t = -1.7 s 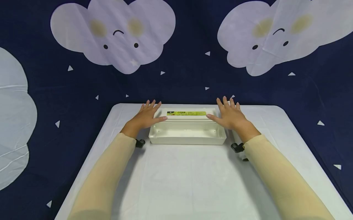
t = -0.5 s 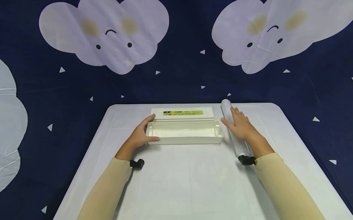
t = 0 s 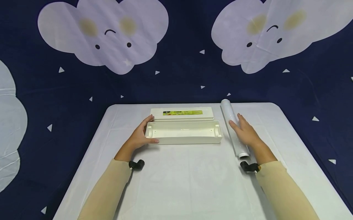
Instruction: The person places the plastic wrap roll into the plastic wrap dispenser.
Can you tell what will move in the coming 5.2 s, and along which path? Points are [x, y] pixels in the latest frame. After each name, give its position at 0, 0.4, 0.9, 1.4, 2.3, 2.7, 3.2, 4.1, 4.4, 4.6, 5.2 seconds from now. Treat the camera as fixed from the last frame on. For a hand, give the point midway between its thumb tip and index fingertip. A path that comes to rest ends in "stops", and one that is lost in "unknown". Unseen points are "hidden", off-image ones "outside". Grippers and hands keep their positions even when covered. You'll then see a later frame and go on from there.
plastic wrap roll: [233, 127] [233, 127] [233, 127] [234, 127] [234, 127] [234, 127] [236, 128] [236, 125] [236, 124] [235, 122] [228, 119]
right hand: [236, 117] [234, 121] [233, 122] [234, 123] [234, 124] [235, 124] [237, 125] [237, 123] [235, 122] [235, 120] [227, 116]

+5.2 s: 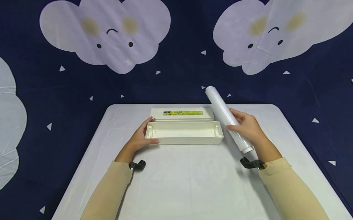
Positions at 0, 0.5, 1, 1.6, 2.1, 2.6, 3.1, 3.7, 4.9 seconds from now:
plastic wrap roll: [229, 119] [218, 116] [202, 121] [194, 124] [190, 126] [187, 130] [184, 130] stops
right hand: [228, 117] [218, 115] [204, 121] [196, 125] [192, 127] [188, 131] [186, 131] stops

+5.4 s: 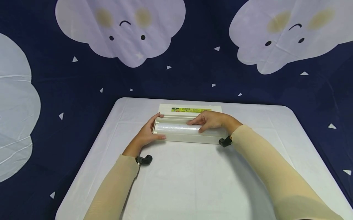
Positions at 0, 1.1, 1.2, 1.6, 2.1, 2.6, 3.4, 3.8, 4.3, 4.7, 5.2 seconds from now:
left hand: [163, 125] [163, 125] [163, 125] [163, 125] [163, 125] [163, 125] [163, 126] [163, 125] [163, 125] [159, 120] [155, 105]
right hand: [194, 129] [194, 129] [194, 129] [199, 123] [214, 113] [225, 118] [223, 130] [224, 130] [224, 129] [229, 128] [228, 129]

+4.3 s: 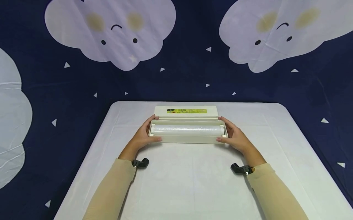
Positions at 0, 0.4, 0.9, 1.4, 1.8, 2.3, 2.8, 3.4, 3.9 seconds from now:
left hand: [158, 127] [154, 122] [150, 107] [158, 110] stops
right hand: [219, 129] [224, 127] [223, 128] [223, 128] [223, 128] [223, 128] [229, 120] [227, 111] [218, 110]

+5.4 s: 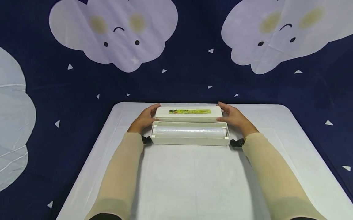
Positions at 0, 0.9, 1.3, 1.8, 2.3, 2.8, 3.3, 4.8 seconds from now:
white dispenser lid with green label: [189, 112] [188, 106] [190, 114] [192, 125] [191, 127] stops
left hand: [162, 112] [157, 106] [157, 113] [158, 123] [158, 126] stops
right hand: [219, 111] [221, 105] [224, 113] [227, 125] [227, 128] stops

